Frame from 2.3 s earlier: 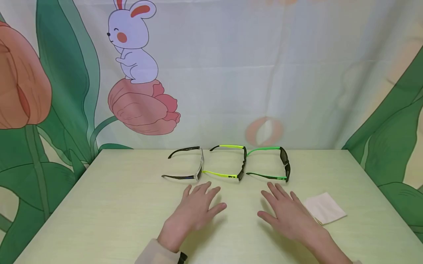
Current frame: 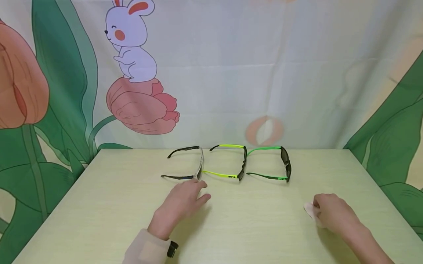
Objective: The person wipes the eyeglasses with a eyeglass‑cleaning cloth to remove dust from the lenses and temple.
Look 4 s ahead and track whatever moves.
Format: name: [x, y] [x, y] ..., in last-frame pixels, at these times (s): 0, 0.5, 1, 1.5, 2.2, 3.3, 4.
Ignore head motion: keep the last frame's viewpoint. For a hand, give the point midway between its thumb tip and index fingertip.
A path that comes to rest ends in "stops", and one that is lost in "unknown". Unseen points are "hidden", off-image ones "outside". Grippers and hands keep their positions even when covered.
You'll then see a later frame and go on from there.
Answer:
white-framed sunglasses with black temples: [200, 164] [200, 164] [200, 164] [201, 163] [202, 164] [220, 161] [243, 167]
pale pink cleaning cloth: [311, 210] [310, 214] [307, 210] [301, 204] [291, 196] [269, 185] [251, 187]
left hand: [203, 185] [196, 174] [189, 173] [190, 175] [193, 172] [208, 172] [226, 178]
right hand: [299, 201] [298, 204] [292, 196] [287, 192] [279, 185] [259, 176] [245, 178]

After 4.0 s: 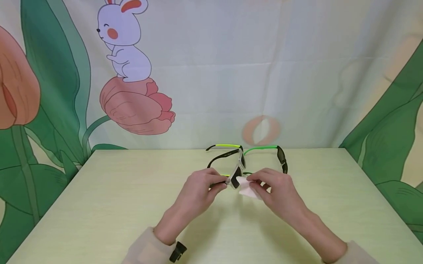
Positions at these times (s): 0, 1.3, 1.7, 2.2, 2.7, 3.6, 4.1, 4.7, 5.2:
white-framed sunglasses with black temples: [239, 166] [249, 170] [249, 169] [246, 168] stops
pale pink cleaning cloth: [247, 187] [253, 180] [249, 184] [246, 187] [252, 180] [245, 184] [251, 179] [248, 184] [246, 186]
left hand: [222, 178] [230, 185] [231, 183] [231, 184] [234, 188] [232, 182] [232, 184] stops

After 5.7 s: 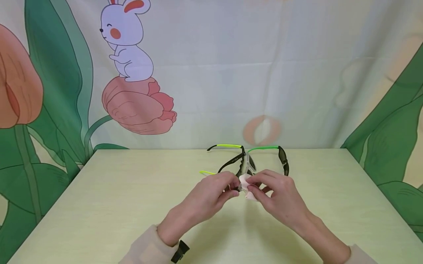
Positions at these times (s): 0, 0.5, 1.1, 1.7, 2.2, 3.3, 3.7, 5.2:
white-framed sunglasses with black temples: [249, 170] [249, 171] [253, 178] [256, 181] [256, 181] [260, 185] [257, 181] [256, 190]
pale pink cleaning cloth: [247, 186] [253, 182] [265, 175] [267, 175] [265, 178] [271, 177] [266, 179] [258, 188]
left hand: [231, 185] [230, 187] [229, 192] [230, 196] stops
right hand: [238, 180] [245, 174] [256, 166] [255, 167] [254, 170] [259, 167] [255, 170] [249, 183]

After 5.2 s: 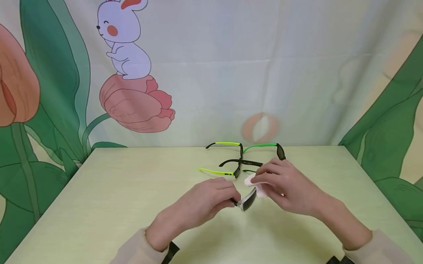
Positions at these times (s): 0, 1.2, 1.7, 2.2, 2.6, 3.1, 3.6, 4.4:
white-framed sunglasses with black temples: [254, 188] [253, 189] [254, 189] [253, 187] [251, 184] [248, 179] [251, 179] [255, 184]
pale pink cleaning cloth: [256, 186] [258, 191] [259, 189] [255, 188] [253, 186] [248, 183] [240, 184] [243, 187]
left hand: [229, 197] [222, 182] [214, 171] [222, 177] [221, 175] [219, 172] [224, 176] [226, 181]
right hand: [247, 180] [248, 184] [249, 182] [248, 181] [247, 180] [241, 178] [235, 177] [234, 178]

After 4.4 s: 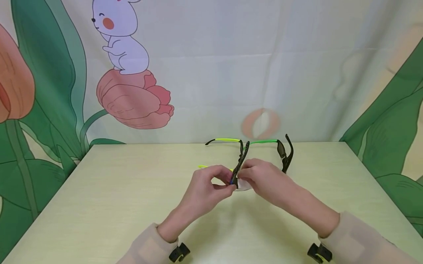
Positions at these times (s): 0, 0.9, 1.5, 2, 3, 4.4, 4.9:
white-framed sunglasses with black temples: [256, 181] [256, 181] [254, 179] [256, 180] [255, 178] [243, 174] [245, 175]
pale pink cleaning cloth: [243, 184] [243, 183] [242, 186] [242, 183] [246, 183] [256, 175] [253, 175]
left hand: [226, 178] [226, 177] [227, 176] [227, 176] [225, 174] [219, 172] [221, 173]
right hand: [234, 176] [234, 173] [231, 177] [232, 175] [235, 175] [248, 168] [247, 172]

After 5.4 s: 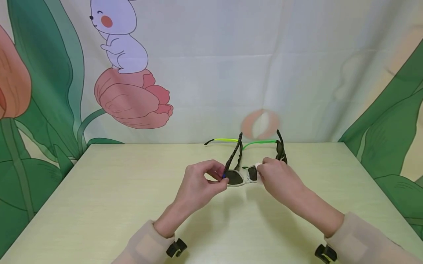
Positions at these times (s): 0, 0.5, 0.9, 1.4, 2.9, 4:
white-framed sunglasses with black temples: [245, 175] [247, 176] [247, 177] [247, 178] [237, 181] [236, 184]
left hand: [221, 173] [222, 172] [221, 173] [221, 174] [214, 169] [212, 167]

